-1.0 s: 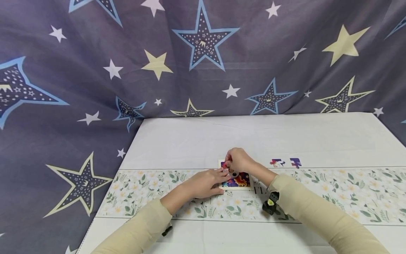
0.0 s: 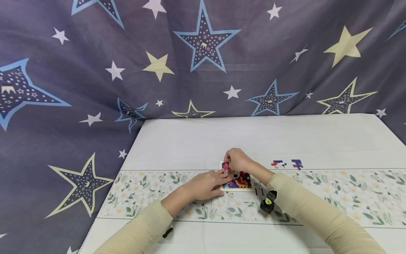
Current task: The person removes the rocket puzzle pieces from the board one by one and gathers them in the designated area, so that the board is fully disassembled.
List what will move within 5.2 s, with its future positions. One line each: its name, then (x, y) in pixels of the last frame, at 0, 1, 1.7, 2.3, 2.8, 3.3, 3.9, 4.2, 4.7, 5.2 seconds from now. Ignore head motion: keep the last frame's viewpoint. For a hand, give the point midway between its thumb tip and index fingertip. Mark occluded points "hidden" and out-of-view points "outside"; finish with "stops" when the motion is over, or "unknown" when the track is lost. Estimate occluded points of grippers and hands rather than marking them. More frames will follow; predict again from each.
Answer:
purple and red corner puzzle piece: (226, 166) (226, 166) (237, 156) (257, 159) (263, 163) stops
right hand: (224, 164) (222, 163) (232, 152) (251, 155) (259, 160) (257, 159) (257, 159) (255, 159) (240, 173) (239, 175)

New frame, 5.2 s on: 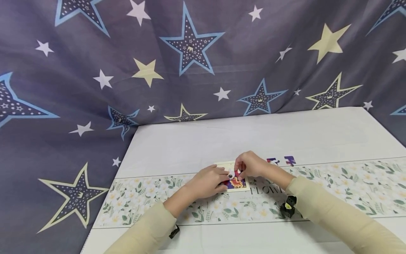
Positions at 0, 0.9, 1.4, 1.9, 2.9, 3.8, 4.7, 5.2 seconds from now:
red and purple edge puzzle piece: (239, 174) (239, 174) (238, 173) (239, 172) (250, 174) (285, 172) (294, 171) (293, 172)
left hand: (225, 184) (233, 191) unknown
right hand: (233, 175) (234, 173) (235, 173) (235, 170) (248, 172) (282, 169) (292, 168) (271, 161)

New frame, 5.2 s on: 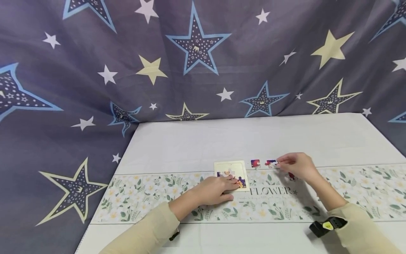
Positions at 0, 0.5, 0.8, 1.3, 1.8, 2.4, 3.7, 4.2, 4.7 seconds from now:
right hand: (272, 163) (238, 171) (232, 174) (233, 175) (233, 175) (232, 175) (228, 172) (226, 170) (225, 170)

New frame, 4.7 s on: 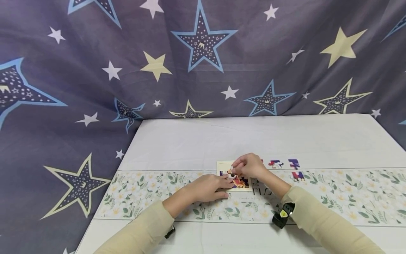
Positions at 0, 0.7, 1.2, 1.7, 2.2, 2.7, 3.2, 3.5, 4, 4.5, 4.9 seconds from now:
white puzzle piece with rocket window: (232, 172) (245, 167) (261, 169) (277, 171) (281, 174) stops
right hand: (229, 169) (242, 161) (257, 164) (273, 166) (278, 171) (275, 171) (275, 170) (276, 171) (275, 170) (256, 166) (232, 174)

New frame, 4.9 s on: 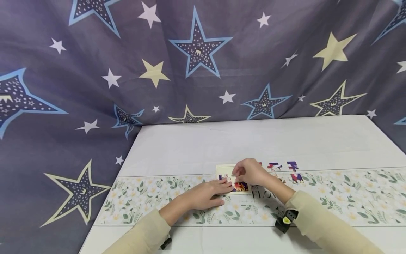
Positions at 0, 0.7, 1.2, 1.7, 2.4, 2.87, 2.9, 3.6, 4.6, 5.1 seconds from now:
purple and white edge puzzle piece: (224, 177) (225, 177) (225, 178) (225, 178) (224, 178) (224, 177) (224, 177) (245, 175) (261, 177) (260, 178)
left hand: (225, 194) (226, 193) (220, 195) (217, 196) stops
right hand: (231, 177) (226, 177) (225, 178) (225, 178) (221, 177) (220, 176) (221, 176) (242, 173) (259, 175) (257, 175)

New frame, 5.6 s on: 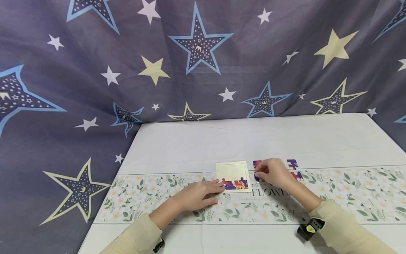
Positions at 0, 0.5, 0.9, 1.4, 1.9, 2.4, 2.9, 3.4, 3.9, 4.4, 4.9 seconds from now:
purple puzzle piece with orange flame: (242, 184) (241, 184) (241, 184) (241, 184) (242, 184) (242, 183) (241, 183) (240, 182) (243, 180) (260, 180) (280, 182)
right hand: (251, 173) (236, 181) (236, 182) (236, 182) (237, 181) (237, 179) (236, 178) (234, 179) (240, 176) (256, 177) (275, 178)

